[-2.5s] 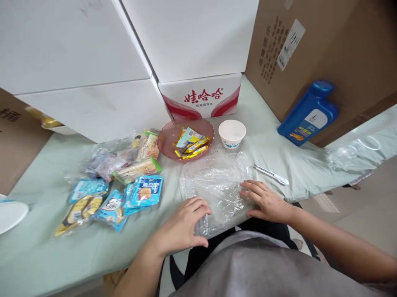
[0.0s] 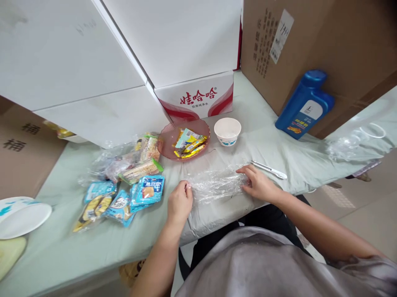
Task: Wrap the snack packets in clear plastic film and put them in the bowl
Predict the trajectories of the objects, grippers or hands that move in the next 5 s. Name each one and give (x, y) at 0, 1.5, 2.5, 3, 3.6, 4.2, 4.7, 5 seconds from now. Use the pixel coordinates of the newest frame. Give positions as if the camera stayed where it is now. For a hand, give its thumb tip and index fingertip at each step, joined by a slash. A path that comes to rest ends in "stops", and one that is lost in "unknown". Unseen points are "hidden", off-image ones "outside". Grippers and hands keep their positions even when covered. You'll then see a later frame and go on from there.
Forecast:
clear plastic film sheet: (215, 185) (226, 189) (216, 195) (214, 190) (220, 188) (227, 194) (219, 185) (215, 185)
left hand: (188, 185)/(190, 186) (220, 204)/(220, 186) (196, 225)/(198, 214) (185, 192)/(184, 190) (195, 190)/(196, 187) (232, 220)/(238, 202) (231, 214)/(233, 198) (216, 201)/(223, 198)
right hand: (242, 185)/(236, 173) (252, 169)/(253, 165) (252, 203)/(247, 205) (242, 178)/(243, 179) (245, 178)/(248, 178) (243, 199)/(230, 203) (220, 171)/(215, 172) (217, 177)/(215, 163)

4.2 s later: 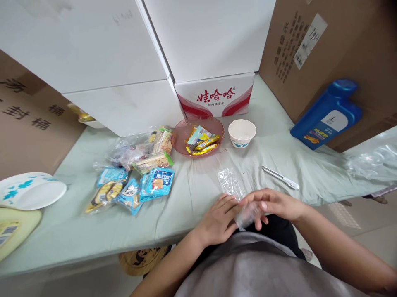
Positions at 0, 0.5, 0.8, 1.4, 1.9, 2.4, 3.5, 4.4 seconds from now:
clear plastic film sheet: (237, 196) (228, 186) (224, 185) (227, 191) (228, 193) (221, 178) (224, 167) (243, 135)
left hand: (237, 224)/(246, 206) (237, 217)/(240, 201) (223, 201)/(231, 200) (220, 182)/(228, 181) (220, 183)/(230, 178) (215, 182)/(220, 162) (211, 174)/(214, 171) (202, 171)/(203, 169)
right hand: (257, 204)/(240, 206) (230, 172)/(225, 172) (228, 178)/(225, 164) (230, 208)/(225, 199) (232, 209)/(226, 206) (223, 176)/(222, 176) (230, 171)/(224, 171) (257, 153)/(256, 154)

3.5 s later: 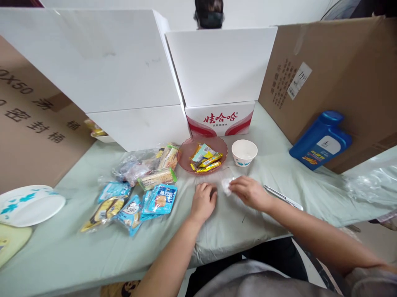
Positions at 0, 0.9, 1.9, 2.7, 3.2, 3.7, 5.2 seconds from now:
clear plastic film sheet: (228, 185) (246, 154) stops
clear plastic film sheet: (159, 200) (159, 200) (195, 201) (214, 204) (212, 207) (217, 214) (224, 208)
blue snack packets: (160, 200) (160, 200) (195, 201) (215, 204) (212, 206) (217, 214) (225, 208)
white utility knife: (284, 198) (284, 198) (268, 195) (265, 196) (271, 192) stops
left hand: (214, 192)/(217, 189) (205, 189)/(206, 187) (201, 207)/(190, 196) (208, 210)/(211, 208) (209, 211)/(212, 209) (202, 212)/(206, 212) (212, 216)/(212, 201)
right hand: (234, 190)/(228, 189) (259, 172)/(259, 173) (271, 201)/(267, 193) (263, 198)/(259, 193) (223, 208)/(222, 211) (228, 209)/(227, 211) (241, 209)/(237, 197)

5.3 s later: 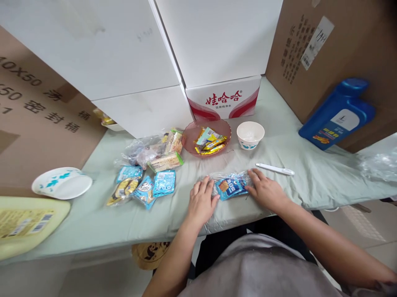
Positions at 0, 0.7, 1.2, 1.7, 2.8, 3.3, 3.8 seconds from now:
clear plastic film sheet: (230, 186) (234, 183) (230, 183) (232, 203) (219, 206) (226, 207) (222, 201)
blue snack packets: (231, 186) (232, 188) (232, 188) (232, 188) (229, 193) (226, 195) (205, 136)
left hand: (215, 194)/(214, 182) (206, 191)/(211, 189) (204, 183)/(209, 181) (202, 232)/(206, 237) (204, 176)/(206, 171) (225, 194)/(227, 185) (201, 148)/(200, 144)
right hand: (248, 184)/(247, 174) (262, 165)/(258, 161) (250, 177)/(247, 177) (267, 227)/(266, 229) (230, 203)/(227, 185) (242, 179)/(237, 171) (238, 183)/(234, 176)

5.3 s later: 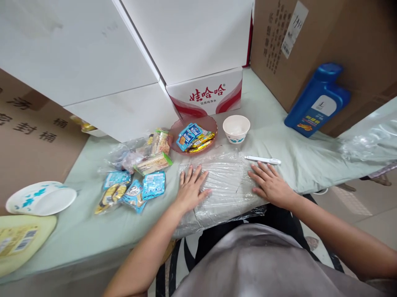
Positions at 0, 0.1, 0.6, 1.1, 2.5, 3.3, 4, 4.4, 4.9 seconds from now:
clear plastic film sheet: (223, 191) (223, 191) (221, 189) (212, 181) (213, 183) (207, 186) (203, 188) (204, 188) (206, 185)
left hand: (208, 188)/(207, 172) (203, 186)/(202, 171) (190, 230)/(197, 228) (177, 188)/(176, 188) (218, 194)/(220, 177) (185, 205)/(179, 207) (172, 209)/(170, 209) (180, 211)/(177, 203) (200, 214)/(197, 203)
right hand: (253, 188)/(248, 174) (259, 193)/(253, 179) (260, 205)/(251, 200) (249, 169)/(246, 172) (231, 176)/(228, 169) (223, 190)/(220, 171) unknown

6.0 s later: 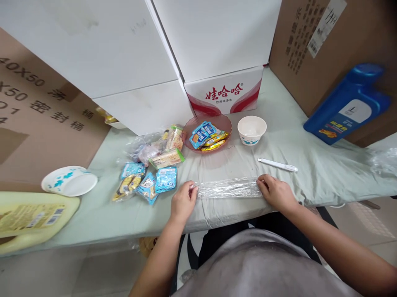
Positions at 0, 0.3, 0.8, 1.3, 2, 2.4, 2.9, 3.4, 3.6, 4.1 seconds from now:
clear plastic film sheet: (228, 189) (227, 189) (242, 195) (239, 188) (234, 183) (235, 186) (236, 189) (238, 191) (237, 193) (232, 182)
left hand: (195, 188)/(194, 185) (191, 186)/(188, 183) (242, 208)/(240, 191) (248, 224)/(252, 201) (237, 208)/(241, 198) (238, 212)/(242, 201) (226, 189)/(232, 189) (233, 190)/(236, 188) (233, 193)/(238, 187) (227, 188)/(234, 173)
right hand: (259, 180)/(258, 181) (258, 179)/(260, 175) (270, 200)/(270, 198) (241, 173)/(234, 176) (239, 170)/(235, 161) (238, 173)/(233, 165) (238, 187)/(232, 184) (246, 210)/(239, 205) (245, 208)/(238, 208) (235, 173)/(237, 174)

